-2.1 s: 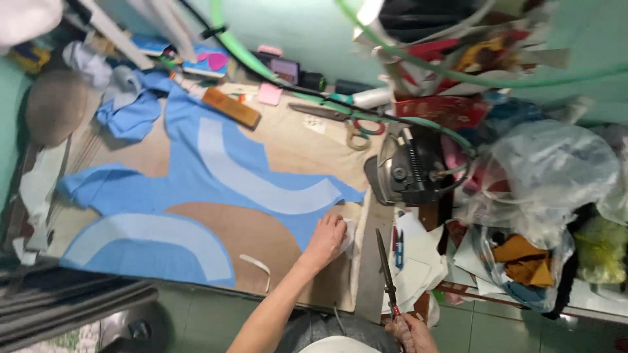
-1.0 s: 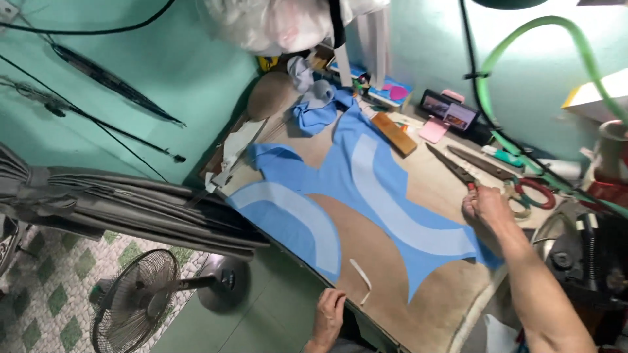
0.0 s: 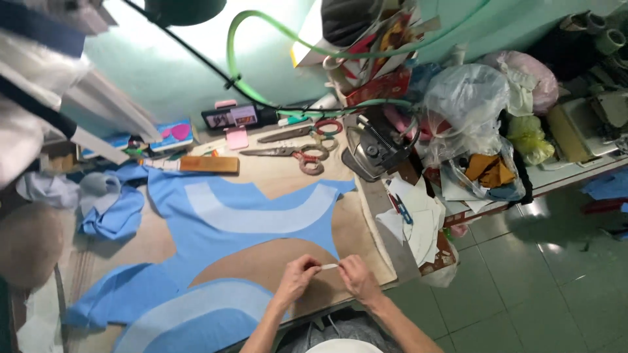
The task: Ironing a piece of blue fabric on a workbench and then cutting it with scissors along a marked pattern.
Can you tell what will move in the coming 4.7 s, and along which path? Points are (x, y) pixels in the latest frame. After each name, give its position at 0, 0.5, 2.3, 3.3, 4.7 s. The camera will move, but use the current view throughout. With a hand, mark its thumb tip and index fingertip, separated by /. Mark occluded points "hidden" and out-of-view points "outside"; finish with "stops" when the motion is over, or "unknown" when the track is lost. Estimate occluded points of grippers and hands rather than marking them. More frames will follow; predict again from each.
large blue fabric with curved white band: (221, 218) (221, 218) (221, 218) (221, 218) (214, 228)
small rounded blue fabric piece with white band: (201, 319) (201, 319) (418, 233) (446, 133) (446, 133)
narrow white strip: (329, 267) (385, 235) hidden (386, 236) (386, 236)
left hand: (318, 268)/(320, 268) (377, 238)/(377, 231) (367, 210)/(357, 209) (217, 271)/(215, 273) (135, 341)/(131, 343)
right hand: (339, 267)/(339, 268) (400, 247)/(395, 240) (489, 247)/(478, 248) (350, 259)/(354, 253) (350, 268)/(348, 271)

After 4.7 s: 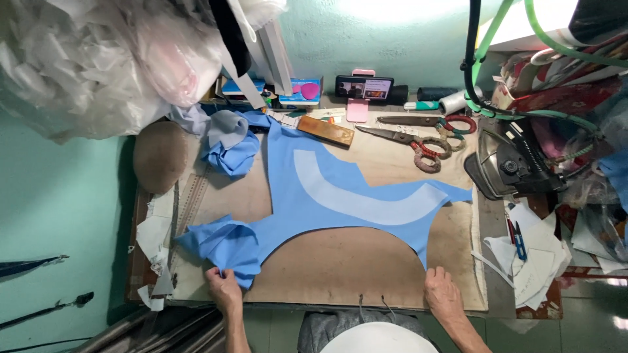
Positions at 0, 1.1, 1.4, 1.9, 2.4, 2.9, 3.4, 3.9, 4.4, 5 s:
large scissors with red wrapped handles: (410, 140) (410, 140) (410, 140) (410, 140) (406, 139) (436, 241) (429, 304) (418, 299) (417, 293) (415, 291)
large blue fabric with curved white band: (319, 196) (316, 221) (322, 226) (325, 225) (329, 229) stops
left hand: (223, 270)/(219, 270) (284, 244)/(279, 229) (302, 230)/(296, 217) (360, 292)/(357, 278) (349, 316)/(345, 306) (349, 279)/(347, 274) (352, 261)/(348, 261) stops
right hand: (435, 281)/(433, 283) (384, 267)/(393, 253) (377, 263)/(386, 239) (464, 190)/(463, 190) (419, 155)/(426, 151) (454, 254)/(450, 261) (452, 320)/(449, 327) (432, 300)/(431, 316) (436, 297)/(433, 312) (432, 303)/(435, 308)

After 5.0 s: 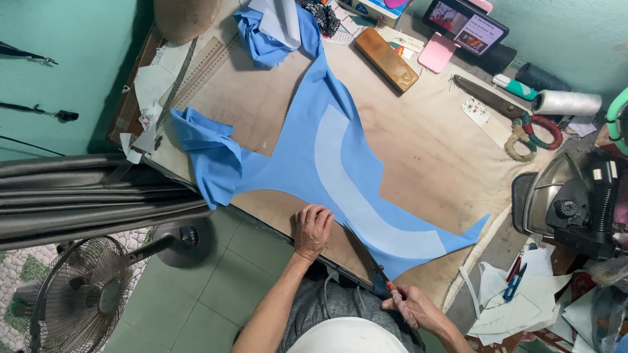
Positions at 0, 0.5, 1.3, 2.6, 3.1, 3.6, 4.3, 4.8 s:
large scissors with red wrapped handles: (381, 274) (382, 272) (382, 271) (369, 255) (363, 250) (359, 246) (355, 242) (347, 235)
left hand: (332, 214)/(330, 213) (331, 213)/(330, 211) (330, 213)/(329, 212) (325, 212)/(325, 211) (325, 212)/(325, 210) (325, 212)/(325, 210) (305, 177)/(306, 175) (301, 177)/(302, 173)
right hand: (390, 291)/(389, 297) (399, 283)/(387, 300) (394, 286)/(389, 293) (376, 272)/(374, 277) (374, 263)/(370, 271) (370, 264)/(369, 273) (371, 258)/(360, 267) (358, 258)/(354, 261)

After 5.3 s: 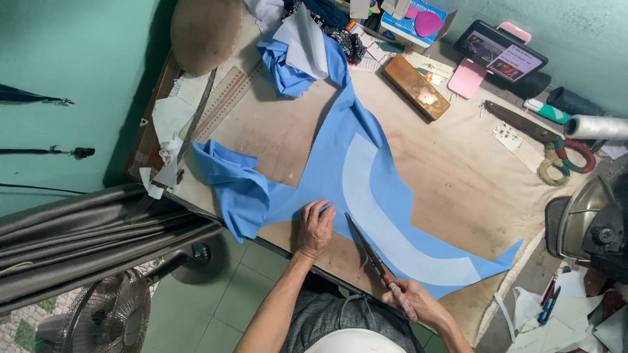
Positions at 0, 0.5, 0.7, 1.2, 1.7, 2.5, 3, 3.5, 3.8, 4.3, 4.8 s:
large scissors with red wrapped handles: (380, 267) (374, 266) (371, 265) (366, 267) (362, 260) (352, 253) (348, 252) (343, 246) (340, 244) (336, 238) (331, 233)
left hand: (332, 211)/(334, 207) (330, 211)/(333, 207) (330, 211)/(332, 206) (331, 212)/(332, 206) (330, 211)/(332, 205) (327, 192)/(331, 184) (325, 180)/(330, 174) (324, 178)/(328, 172) stops
right hand: (394, 279)/(383, 290) (388, 277)/(377, 287) (380, 280)/(371, 289) (375, 293)/(368, 288) (361, 281)/(366, 289) (361, 270)/(351, 280) (342, 273)/(344, 280) (337, 267)/(336, 269) (335, 266)/(334, 269) (328, 261)/(330, 263) (329, 252)/(324, 253)

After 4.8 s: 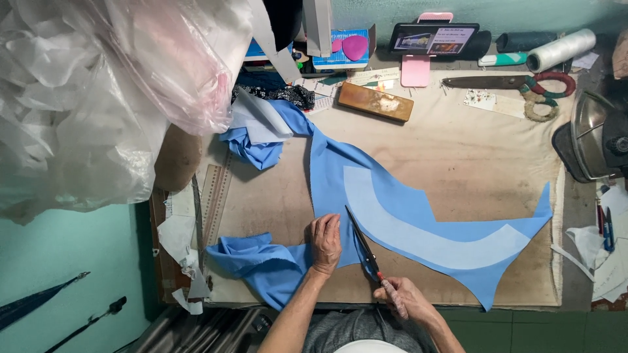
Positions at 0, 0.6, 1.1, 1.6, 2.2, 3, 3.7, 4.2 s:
large scissors with red wrapped handles: (373, 263) (365, 260) (358, 257) (358, 255) (352, 250) (351, 244) (343, 239) (341, 235)
left hand: (337, 222)/(339, 215) (336, 223)/(339, 215) (325, 178)/(318, 169) (330, 174)/(316, 160) (344, 170)/(348, 154) (331, 162)/(334, 158) (323, 165)/(320, 159) (322, 165)/(320, 160)
right hand: (380, 283)/(376, 286) (373, 273)/(368, 288) (366, 269)/(358, 289) (368, 270)/(362, 284) (357, 267)/(352, 278) (342, 266)/(343, 272) (344, 260)/(335, 263) (328, 256)/(336, 254)

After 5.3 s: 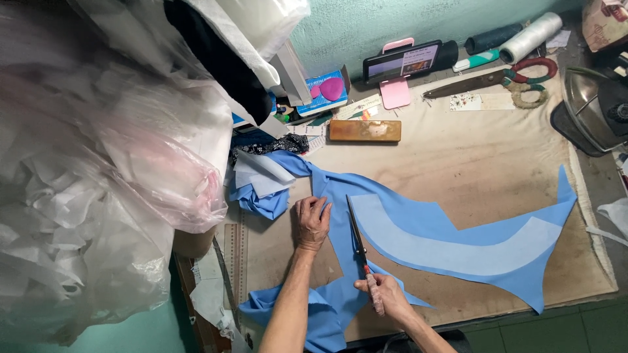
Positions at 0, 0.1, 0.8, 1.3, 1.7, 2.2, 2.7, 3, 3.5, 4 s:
large scissors with red wrapped handles: (363, 258) (363, 258) (434, 245) (441, 184) (442, 182) (442, 184) (439, 186) (433, 187) (435, 188) (421, 187)
large blue fabric with curved white band: (383, 237) (382, 237) (393, 242) (397, 243) (400, 249) (404, 248) (405, 249) (404, 248) (403, 247) (398, 245)
left hand: (329, 202)/(326, 198) (329, 203)/(325, 198) (331, 202)/(331, 198) (366, 208)/(354, 183) (374, 202)/(360, 186) (380, 203)/(368, 188) (381, 203)/(365, 187) (381, 204)/(364, 183) (370, 203)/(356, 182) (361, 208)/(339, 192)
right hand: (369, 278)/(358, 285) (368, 277)/(357, 285) (451, 265)/(454, 275) (468, 167)/(470, 176) (473, 199)/(483, 188) (467, 195)/(478, 188) (465, 189)/(478, 191) (463, 194)/(472, 191) (463, 198)/(472, 194) (449, 194)/(457, 193)

